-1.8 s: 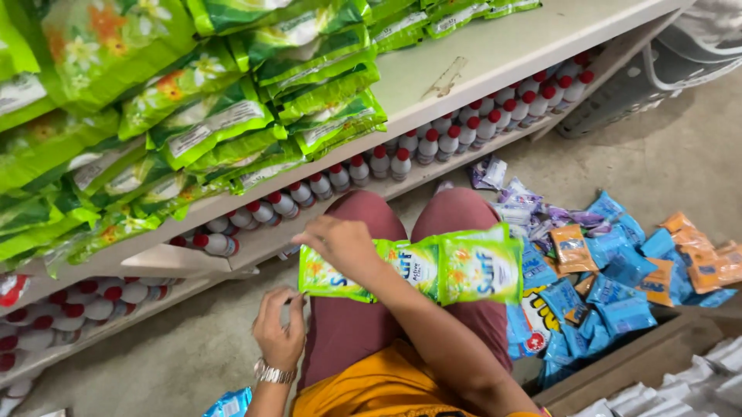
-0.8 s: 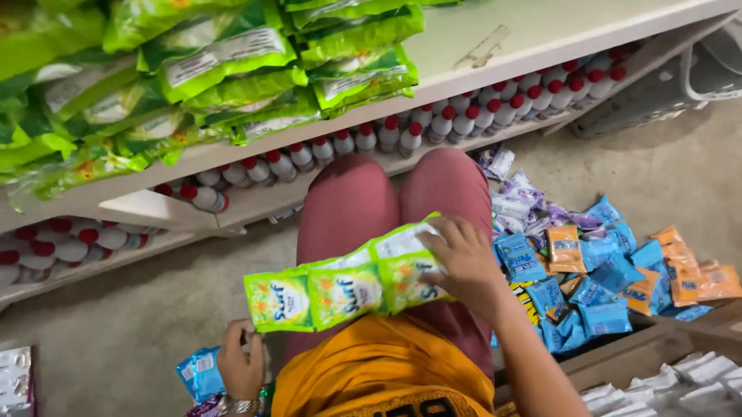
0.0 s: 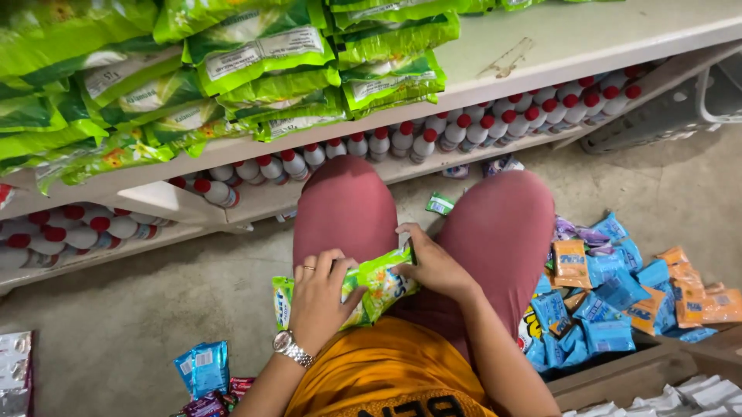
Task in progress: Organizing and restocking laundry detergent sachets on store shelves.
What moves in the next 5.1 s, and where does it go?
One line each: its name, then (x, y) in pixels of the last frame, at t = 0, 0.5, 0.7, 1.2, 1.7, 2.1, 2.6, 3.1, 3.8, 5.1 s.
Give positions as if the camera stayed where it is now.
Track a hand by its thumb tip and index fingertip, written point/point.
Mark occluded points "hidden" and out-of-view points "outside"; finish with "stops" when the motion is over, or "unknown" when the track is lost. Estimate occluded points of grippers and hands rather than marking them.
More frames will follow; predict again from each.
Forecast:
green Surf detergent sachet strip: (354, 290) (364, 287) (371, 267) (380, 233) (354, 250) (354, 252) (378, 230) (355, 255) (345, 245) (496, 160)
left hand: (364, 287)/(354, 263) (358, 293)/(353, 263) (374, 271)/(369, 239) (384, 233)/(367, 199) (349, 221)/(344, 198) (336, 225)/(342, 216) (370, 259)/(355, 228) (358, 300)/(344, 274) (344, 257)/(307, 233) (477, 195)/(430, 80)
right hand: (394, 268)/(400, 224) (406, 265)/(417, 209) (420, 226)/(424, 188) (419, 167)/(436, 142) (362, 261)/(348, 247) (356, 275)/(357, 247) (411, 248)/(392, 229) (380, 290)/(378, 259) (372, 259)/(385, 224) (570, 154)/(532, 92)

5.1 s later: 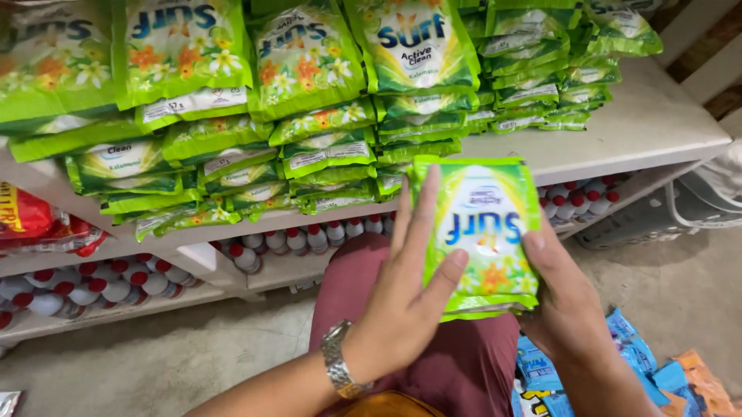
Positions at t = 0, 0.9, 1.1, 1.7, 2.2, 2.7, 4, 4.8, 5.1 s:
green Surf detergent sachet strip: (478, 236) (487, 152) (472, 148) (464, 153) hidden hidden hidden hidden hidden
left hand: (462, 259)/(429, 180) (505, 224)/(480, 164) (492, 243)/(473, 183) (472, 251)/(461, 201) (506, 234)/(502, 215) (501, 243)/(504, 205) (600, 342)/(602, 313) (582, 340)/(582, 332) (576, 338)/(577, 330)
right hand: (531, 235)/(505, 191) (501, 140)/(490, 124) (484, 138)/(483, 122) (482, 152)/(497, 125) unknown

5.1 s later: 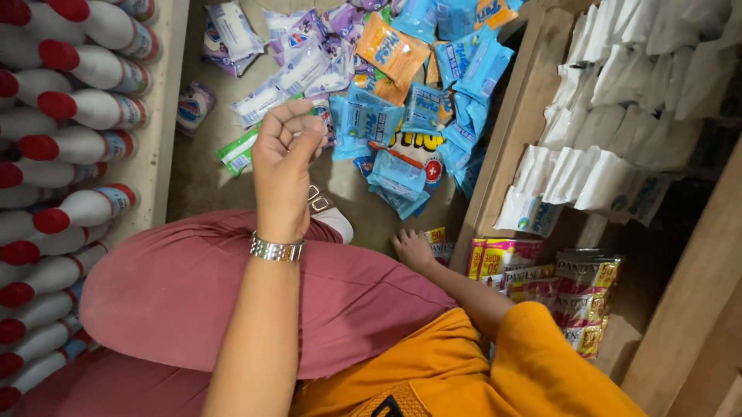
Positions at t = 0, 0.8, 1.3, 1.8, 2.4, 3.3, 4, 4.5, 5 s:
stack of blue Perla soap packs: (364, 124) (347, 128) (352, 131) (361, 133) (319, 137) (339, 146) (325, 156) (320, 117) (306, 101)
left hand: (315, 124)/(309, 106) (312, 123)/(306, 105) (324, 124)/(314, 103) (353, 136)/(326, 133) (296, 116)/(294, 81) (346, 126)/(305, 92) (321, 117)/(314, 113) (342, 124)/(298, 95) (298, 108)/(281, 93)
right hand: (399, 248)/(396, 236) (365, 143)/(366, 100) (366, 141)/(388, 123) (376, 124)/(350, 124) (375, 116)/(354, 107) (363, 125)/(365, 96) (352, 130)/(345, 101) (354, 121)/(339, 128) (365, 118)/(341, 123)

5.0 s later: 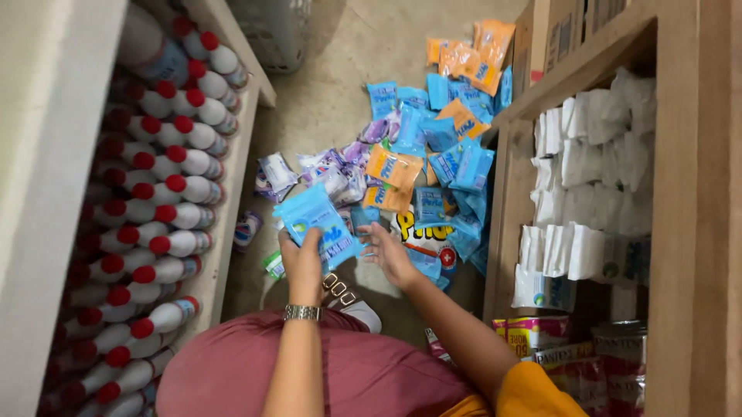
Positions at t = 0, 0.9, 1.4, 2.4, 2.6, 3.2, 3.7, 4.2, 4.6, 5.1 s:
stack of blue Perla soap packs: (317, 226) (315, 221) (325, 220) (365, 226) (364, 209) (369, 205) (373, 201) (369, 219) (301, 199) (29, 112)
blue Perla soap pack: (432, 205) (428, 207) (409, 212) (412, 202) hidden hidden hidden hidden hidden hidden
left hand: (317, 228)/(305, 218) (304, 230)/(304, 226) (317, 226)/(314, 222) (374, 246)/(341, 211) (372, 225)/(328, 199) (381, 225)/(333, 197) (381, 222)/(342, 198) (374, 237)/(346, 213) (326, 242)/(268, 206) (143, 180)/outside
right hand: (374, 225)/(357, 231) (419, 214)/(430, 199) (408, 230)/(425, 208) (407, 221)/(410, 207) (392, 209)/(379, 195) (392, 216)/(380, 209) (398, 211)/(390, 188) (392, 231)/(384, 216) (347, 204)/(337, 173) (156, 114)/(123, 51)

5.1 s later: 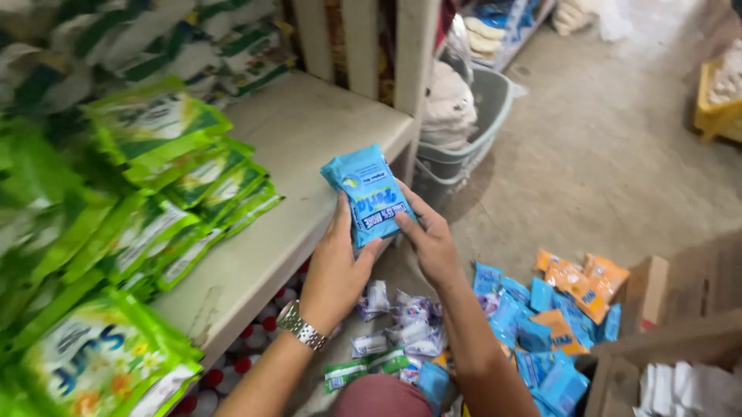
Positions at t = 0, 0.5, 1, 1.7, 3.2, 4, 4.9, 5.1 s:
green Surf detergent sachet strip: (102, 361) (102, 361) (102, 361) (102, 361) (173, 325) (122, 334) (137, 324) (140, 326)
stack of blue Perla soap packs: (369, 195) (351, 168) (339, 163) (344, 148) (344, 154) stops
left hand: (378, 241)/(340, 189) (359, 207)/(336, 176) (369, 218)/(338, 186) (359, 230)/(327, 190) (200, 378)/(198, 355) (204, 362)/(206, 347) (214, 347)/(221, 330) (205, 365)/(207, 355)
right hand: (396, 214)/(395, 183) (385, 165)/(381, 153) (365, 165)/(368, 155) (354, 152)/(376, 134) (194, 296)/(193, 262) (120, 342)/(119, 284) (138, 359)/(99, 338) (122, 359)/(95, 328)

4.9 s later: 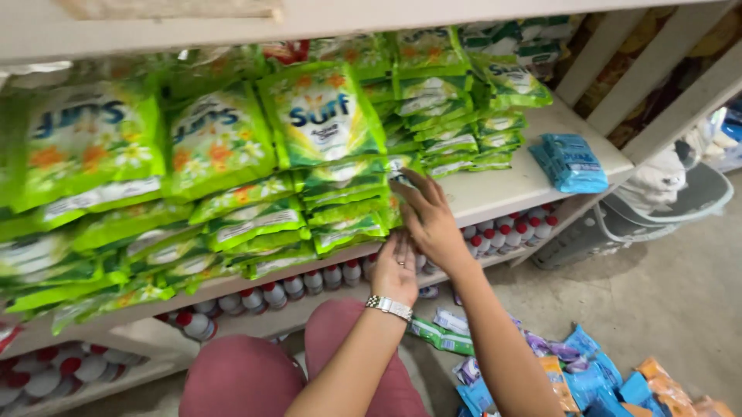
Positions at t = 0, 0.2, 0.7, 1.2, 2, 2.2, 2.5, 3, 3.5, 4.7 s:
green Surf detergent sachet strip: (510, 83) (510, 83) (510, 83) (510, 83) (511, 71) (504, 92) (518, 120) (544, 231) (481, 297) (478, 303)
left hand: (391, 240)/(396, 233) (395, 244)/(393, 240) (397, 239)/(396, 234) (419, 256)/(420, 250) (500, 141)/(500, 135) (514, 92)/(522, 100) (511, 132)/(503, 136) (527, 254)/(516, 222) (459, 283)/(481, 288) (461, 320)/(467, 292)
right hand: (405, 209)/(396, 184) (400, 203)/(397, 178) (440, 183)/(431, 171) (443, 179)/(446, 165) (518, 106)/(537, 67) (511, 142)/(520, 105) (571, 129)/(559, 117) (561, 246)/(544, 225) (492, 297)/(513, 273) (497, 296)/(522, 284)

